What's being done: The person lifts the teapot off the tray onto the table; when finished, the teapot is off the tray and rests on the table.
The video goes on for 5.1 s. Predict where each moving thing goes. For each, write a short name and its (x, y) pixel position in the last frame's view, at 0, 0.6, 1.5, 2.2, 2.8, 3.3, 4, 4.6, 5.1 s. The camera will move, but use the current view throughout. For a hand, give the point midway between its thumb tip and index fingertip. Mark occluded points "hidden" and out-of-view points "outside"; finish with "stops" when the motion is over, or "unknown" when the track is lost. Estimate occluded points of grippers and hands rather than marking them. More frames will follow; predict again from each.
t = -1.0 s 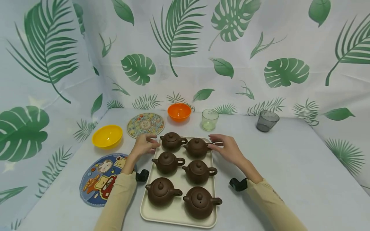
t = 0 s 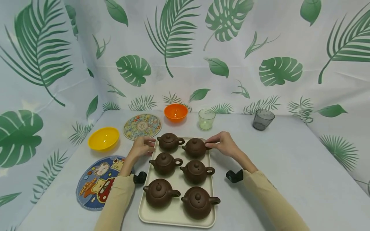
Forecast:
small brown clay teapot: (195, 148) (232, 137) (264, 147) stops
small brown clay teapot: (168, 142) (168, 142) (168, 142) (168, 142) (168, 142) (168, 142) (169, 143) (169, 143) (175, 137)
right hand: (211, 144) (250, 136) (283, 144) (282, 142) (243, 129) (199, 130) (184, 140) (185, 142) (192, 137)

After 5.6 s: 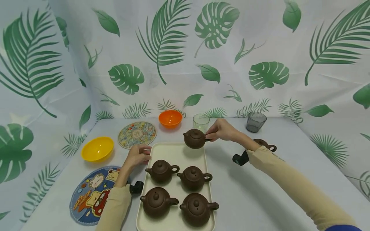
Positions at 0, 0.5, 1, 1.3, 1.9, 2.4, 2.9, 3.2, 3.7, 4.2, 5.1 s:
small brown clay teapot: (195, 139) (216, 145) (218, 148) stops
medium brown clay teapot: (193, 178) (193, 178) (193, 178) (193, 178) (193, 178) (193, 178) (193, 178) (193, 178) (193, 178) (219, 171) (267, 172)
right hand: (212, 137) (233, 143) (235, 146) (235, 146) (234, 143) (221, 149) (211, 174) (211, 176) (211, 176) (238, 168) (285, 170)

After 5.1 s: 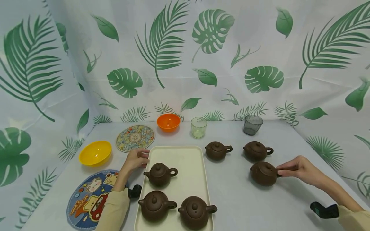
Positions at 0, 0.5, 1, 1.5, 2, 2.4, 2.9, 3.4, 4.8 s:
round brown clay teapot: (160, 175) (160, 175) (160, 175) (160, 175) (160, 175) (160, 175) (159, 175) (165, 175) (220, 171)
right hand: (282, 171) (283, 172) (277, 164) (229, 155) (189, 163) (179, 171) (176, 172) (181, 171) (236, 167)

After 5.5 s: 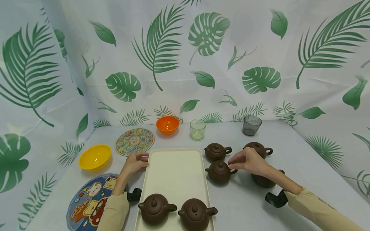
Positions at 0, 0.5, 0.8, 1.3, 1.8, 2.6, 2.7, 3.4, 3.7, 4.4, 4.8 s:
large brown clay teapot with short spout: (194, 214) (194, 214) (194, 214) (195, 214) (194, 215) (233, 205) (242, 204) (274, 202) stops
right hand: (235, 165) (226, 169) (218, 194) (214, 211) (214, 210) (254, 197) (263, 197) (294, 197) (294, 197) (276, 182) (219, 192)

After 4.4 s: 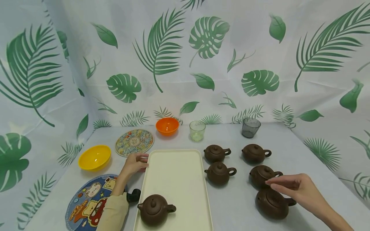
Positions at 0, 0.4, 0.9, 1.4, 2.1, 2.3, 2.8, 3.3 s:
large round brown clay teapot: (154, 210) (154, 210) (154, 210) (153, 210) (171, 208) (191, 203) (219, 204) (224, 208)
right hand: (274, 183) (218, 193) (185, 202) (174, 209) (190, 203) (210, 197) (238, 198) (243, 203)

